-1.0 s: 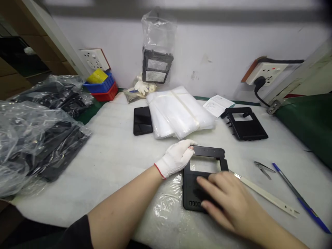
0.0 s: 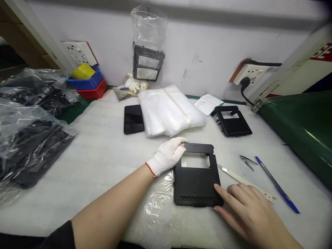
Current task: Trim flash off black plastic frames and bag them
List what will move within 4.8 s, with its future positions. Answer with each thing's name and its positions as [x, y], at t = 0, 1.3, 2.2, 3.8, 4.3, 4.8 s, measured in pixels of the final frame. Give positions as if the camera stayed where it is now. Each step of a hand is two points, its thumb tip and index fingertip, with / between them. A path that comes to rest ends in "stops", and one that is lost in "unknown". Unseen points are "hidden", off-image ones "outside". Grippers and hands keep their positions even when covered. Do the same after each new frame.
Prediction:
black plastic frame: [197, 176] [188, 164] [197, 169] hidden hidden [140, 224]
clear plastic bag: hidden hidden [169, 117] [156, 191] [156, 193] [171, 186]
left hand: [183, 146]/[189, 142] [160, 130]/[155, 121] [186, 160]/[178, 146] unknown
right hand: [222, 203]/[216, 188] [156, 117]/[157, 114] [176, 116]/[179, 119] [168, 188]/[163, 196] [168, 176]/[164, 187] [181, 164]/[182, 169]

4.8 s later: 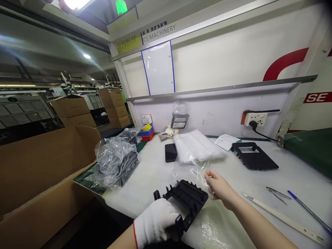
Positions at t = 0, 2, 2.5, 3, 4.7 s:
black plastic frame: [183, 204] hidden [190, 204] [193, 211] [232, 208]
clear plastic bag: [200, 190] hidden [198, 190] [193, 205] [234, 195]

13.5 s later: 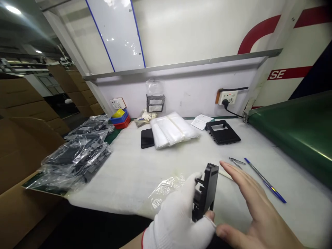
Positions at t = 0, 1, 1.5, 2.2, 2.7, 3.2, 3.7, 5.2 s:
black plastic frame: [206, 194] [240, 215] [235, 213] [229, 211] [211, 186] [205, 193] [174, 169] [181, 164]
left hand: [209, 214]/[206, 175] [212, 229]/[212, 184] [174, 237]/[191, 181] [209, 219]/[214, 218] [171, 191]/[175, 177] [199, 206]/[197, 178] [180, 181]/[178, 176] [193, 183]/[193, 182]
right hand: [220, 216]/[226, 168] [274, 213]/[257, 210] unknown

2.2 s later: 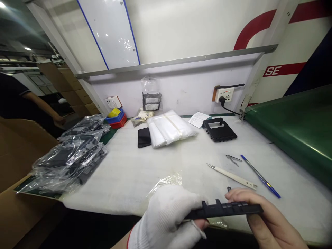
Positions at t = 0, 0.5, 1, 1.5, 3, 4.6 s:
black plastic frame: [223, 209] [206, 185] [200, 192] [170, 168] [177, 163] [178, 163]
white-handled trimming knife: [232, 176] [232, 176] [232, 176] [226, 171] [220, 178] [221, 179]
left hand: [203, 219]/[208, 217] [166, 191]/[171, 176] [194, 205]/[191, 177] [176, 180]/[175, 175] [190, 181]/[190, 180] [189, 181]/[190, 180]
right hand: [244, 210]/[235, 193] [229, 200]/[220, 187] [213, 210]/[204, 198] [224, 170]/[224, 171] [205, 175]/[206, 178] [205, 176]/[207, 180]

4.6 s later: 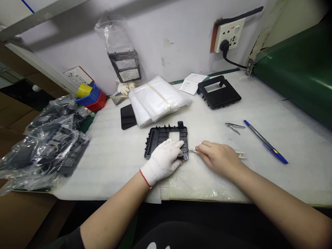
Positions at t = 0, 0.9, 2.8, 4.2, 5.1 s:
black plastic frame: [167, 142] [166, 142] [167, 199] [164, 144] [163, 144]
white-handled trimming knife: [217, 154] [216, 153] [249, 183] [196, 150] [197, 151]
left hand: [181, 159]/[181, 158] [181, 159]/[181, 158] [143, 239]/[161, 223] [180, 164]/[178, 162] [181, 163]/[178, 162]

